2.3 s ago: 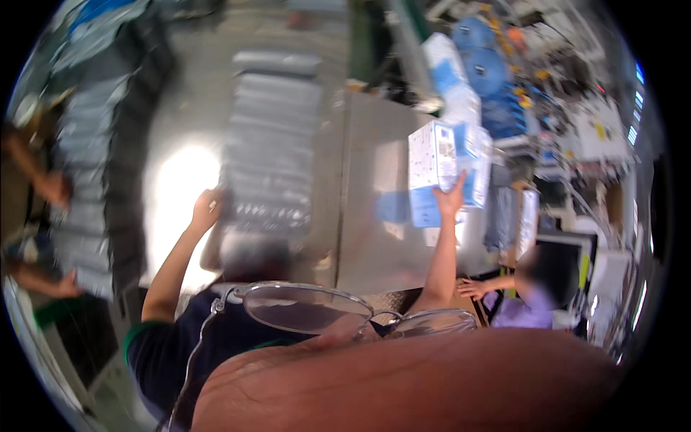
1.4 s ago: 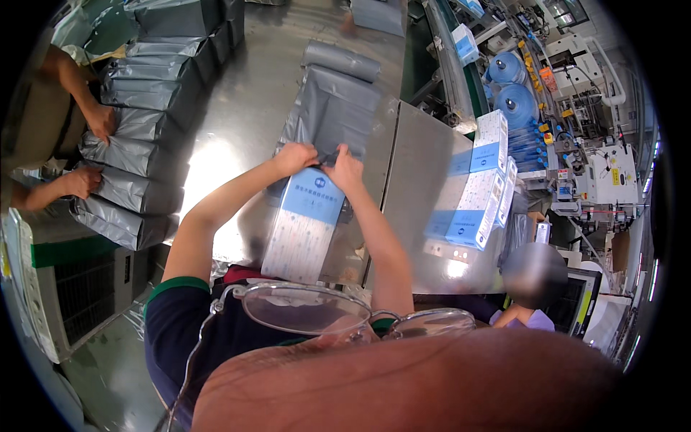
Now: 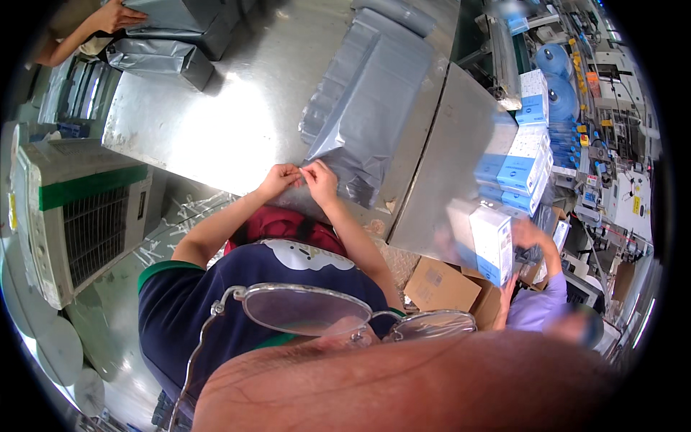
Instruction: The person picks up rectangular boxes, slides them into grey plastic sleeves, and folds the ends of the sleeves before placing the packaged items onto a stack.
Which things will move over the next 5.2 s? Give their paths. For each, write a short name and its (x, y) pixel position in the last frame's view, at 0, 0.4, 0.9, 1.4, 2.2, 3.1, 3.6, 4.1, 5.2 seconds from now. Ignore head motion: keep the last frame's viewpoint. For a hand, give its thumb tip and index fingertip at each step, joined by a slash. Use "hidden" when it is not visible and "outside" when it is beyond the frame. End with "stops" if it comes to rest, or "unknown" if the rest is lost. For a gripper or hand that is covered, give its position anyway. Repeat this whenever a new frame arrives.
grey plastic sleeve: (367, 113) (365, 108) (373, 97) (221, 125) (147, 92) stops
blue and white box: hidden hidden hidden hidden (503, 192) (344, 167) (335, 170) (335, 170) hidden
grey plastic sleeve: hidden hidden hidden (363, 83) (363, 83) (373, 65) (372, 68) (359, 105) (358, 108)
left hand: (298, 176)/(300, 177) (299, 161)/(314, 159) (336, 117)/(332, 110) (172, 146)/(177, 109) (181, 165)/(178, 153) (328, 108)/(331, 102) (336, 112)/(337, 110) (300, 163)/(297, 160) (288, 165)/(305, 156)
right hand: (310, 173)/(314, 170) (375, 210)/(372, 197) (385, 150)/(395, 143) (336, 185)/(350, 154) (496, 202)/(523, 212) (377, 139)/(385, 122) (389, 124)/(402, 112) (363, 175)/(362, 176) (380, 246)/(375, 230)

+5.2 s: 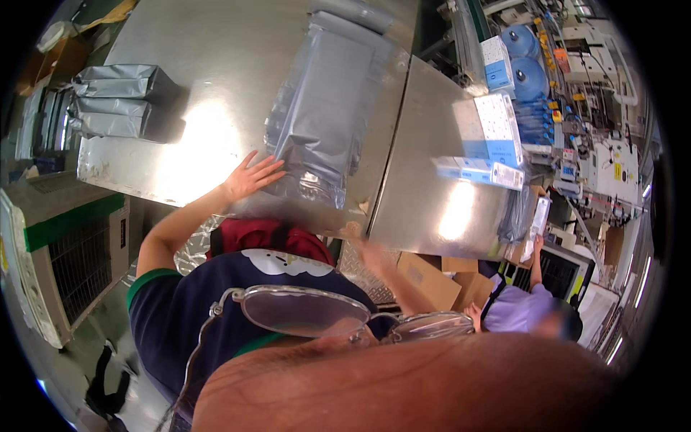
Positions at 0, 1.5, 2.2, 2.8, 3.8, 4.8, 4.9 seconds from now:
grey plastic sleeve: (326, 113) (149, 165) (110, 152) stops
blue and white box: (491, 173) (477, 154) (304, 161) (297, 174) hidden hidden hidden
grey plastic sleeve: hidden (323, 83) (335, 74) (345, 66) (315, 127) (322, 116) (325, 108)
left hand: (260, 176)/(277, 166) (104, 166)/(105, 143) (274, 117)/(283, 109) (304, 109)/(304, 106) (261, 191)/(258, 189) (264, 175)/(276, 171) (269, 163)/(272, 159)
right hand: (360, 248)/(353, 233) (480, 151)/(480, 133) (350, 198)/(347, 183) (330, 108)/(340, 96) (335, 204)/(339, 202) (347, 211)/(337, 195) (345, 194)/(342, 183)

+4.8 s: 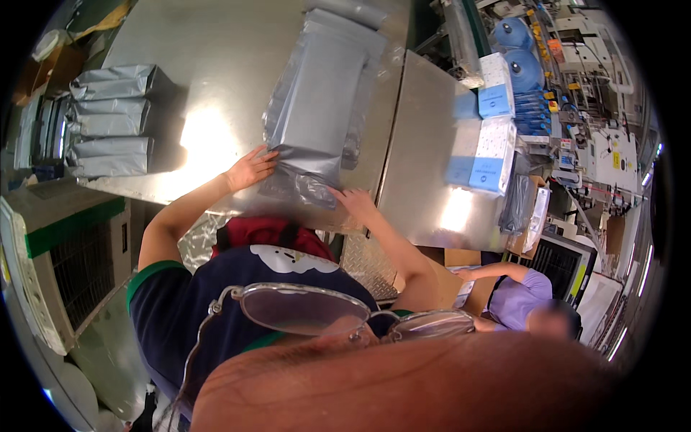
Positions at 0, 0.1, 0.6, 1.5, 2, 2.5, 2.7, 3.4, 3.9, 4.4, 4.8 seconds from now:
grey plastic sleeve: (318, 113) (320, 105) (329, 95) (118, 163) (118, 132) (122, 121) stops
blue and white box: (493, 157) (493, 157) (493, 157) (493, 157) (492, 179) (463, 158) (368, 145) (298, 169) (293, 171) hidden hidden
grey plastic sleeve: hidden hidden hidden (328, 80) (328, 80) (328, 80) (328, 80) (328, 66) (332, 71) (308, 143) (319, 113)
left hand: (264, 174)/(275, 168) (268, 161)/(270, 157) (292, 120)/(280, 111) (115, 169)/(119, 146) (130, 127)/(125, 111) (238, 139)/(242, 133) (257, 106)/(259, 100) (300, 106)/(299, 103) (288, 108)/(288, 103) (257, 192)/(256, 190) (266, 184)/(261, 188)
right hand: (347, 206)/(336, 190) (345, 189)/(340, 178) (335, 157)/(352, 130) (266, 159)/(268, 134) (476, 188)/(501, 195) (464, 181)/(489, 165) (418, 156)/(417, 136) (326, 124)/(328, 122) (346, 124)/(361, 111) (319, 203)/(321, 197) (316, 217)/(322, 214)

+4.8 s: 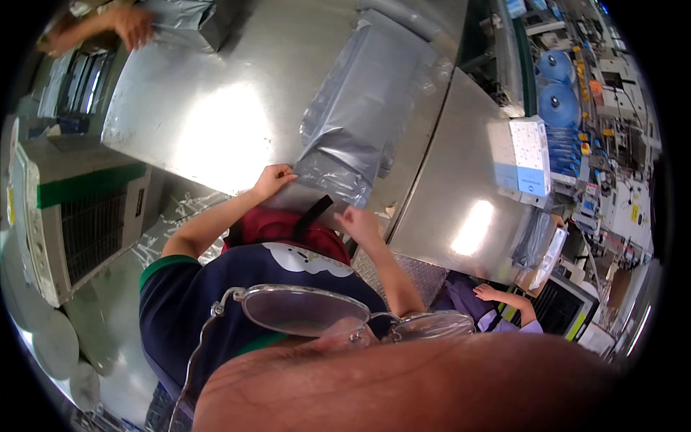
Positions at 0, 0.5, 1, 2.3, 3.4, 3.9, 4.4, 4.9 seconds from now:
grey plastic sleeve: (362, 113) (357, 116) (369, 101) (161, 58) hidden hidden hidden hidden
blue and white box: hidden hidden (530, 154) (530, 154) (371, 167) (330, 175) (336, 169) hidden
grey plastic sleeve: hidden hidden hidden (375, 83) (370, 73) (381, 70) (381, 71) (363, 117)
left hand: (295, 175)/(289, 178) (288, 180)/(290, 176) (300, 143)/(302, 140) (122, 87)/(118, 75) (313, 116)/(320, 107) (343, 98)/(341, 95) (324, 103)/(322, 100) (307, 174)/(300, 173)
right hand: (339, 218)/(346, 215) (346, 226)/(349, 224) (379, 181)/(378, 177) (421, 179)/(430, 160) (369, 226)/(391, 204) (365, 134)/(372, 127) (386, 134)/(392, 132) (365, 211)/(366, 211)

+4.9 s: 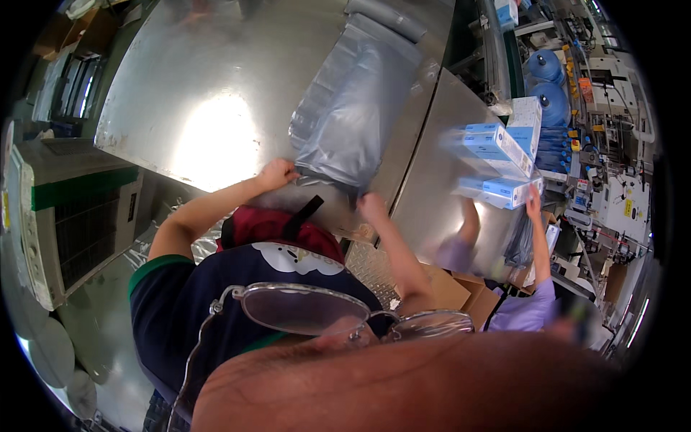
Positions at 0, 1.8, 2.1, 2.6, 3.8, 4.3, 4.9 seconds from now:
grey plastic sleeve: (351, 119) (320, 96) (204, 58) (196, 62) (197, 53) stops
blue and white box: hidden (530, 71) (530, 71) (507, 167) (317, 172) (322, 170) hidden
grey plastic sleeve: hidden (396, 81) (396, 81) (396, 81) (374, 72) (369, 73) (347, 114)
left hand: (296, 175)/(290, 175) (272, 102)/(274, 76) (142, 79)/(154, 53) (149, 85)/(143, 64) (336, 109)/(333, 106) (319, 109)/(320, 105) (286, 172)/(283, 170)
right hand: (354, 212)/(356, 212) (331, 162)/(349, 131) (398, 171)/(408, 159) (507, 174)/(523, 181) (358, 129)/(363, 127) (379, 136)/(386, 131) (346, 227)/(349, 222)

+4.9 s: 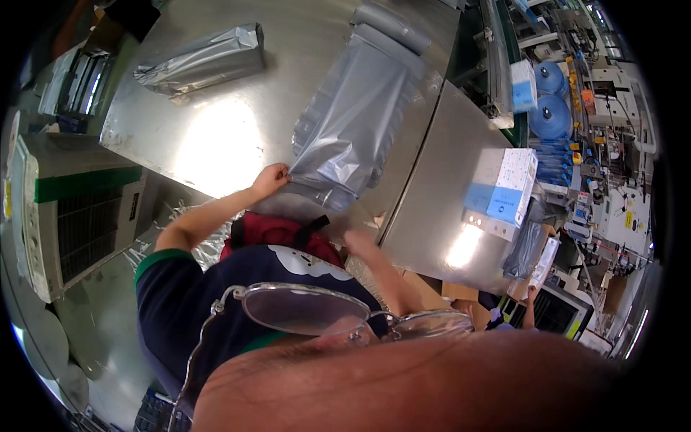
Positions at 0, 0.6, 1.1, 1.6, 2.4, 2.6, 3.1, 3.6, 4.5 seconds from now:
grey plastic sleeve: (348, 124) (347, 129) (351, 123) (353, 112) (235, 107) (196, 103) (169, 83) (161, 72) (161, 72)
blue and white box: hidden hidden hidden hidden hidden hidden (505, 140) (507, 152) (328, 176)
left hand: (287, 181)/(285, 178) (277, 192)/(280, 198) (287, 197)/(289, 200) (290, 166)/(295, 161) (191, 136)/(200, 91) (154, 122)/(162, 85) (129, 77)/(139, 59) (218, 135)/(227, 119) (294, 114)/(302, 106)
right hand: (346, 235)/(349, 231) (344, 230)/(347, 230) (333, 203)/(335, 201) (361, 200)/(359, 193) (285, 156)/(310, 117) (241, 101)/(276, 54) (253, 81)/(275, 56) (494, 144)/(521, 159) (374, 180)/(361, 170)

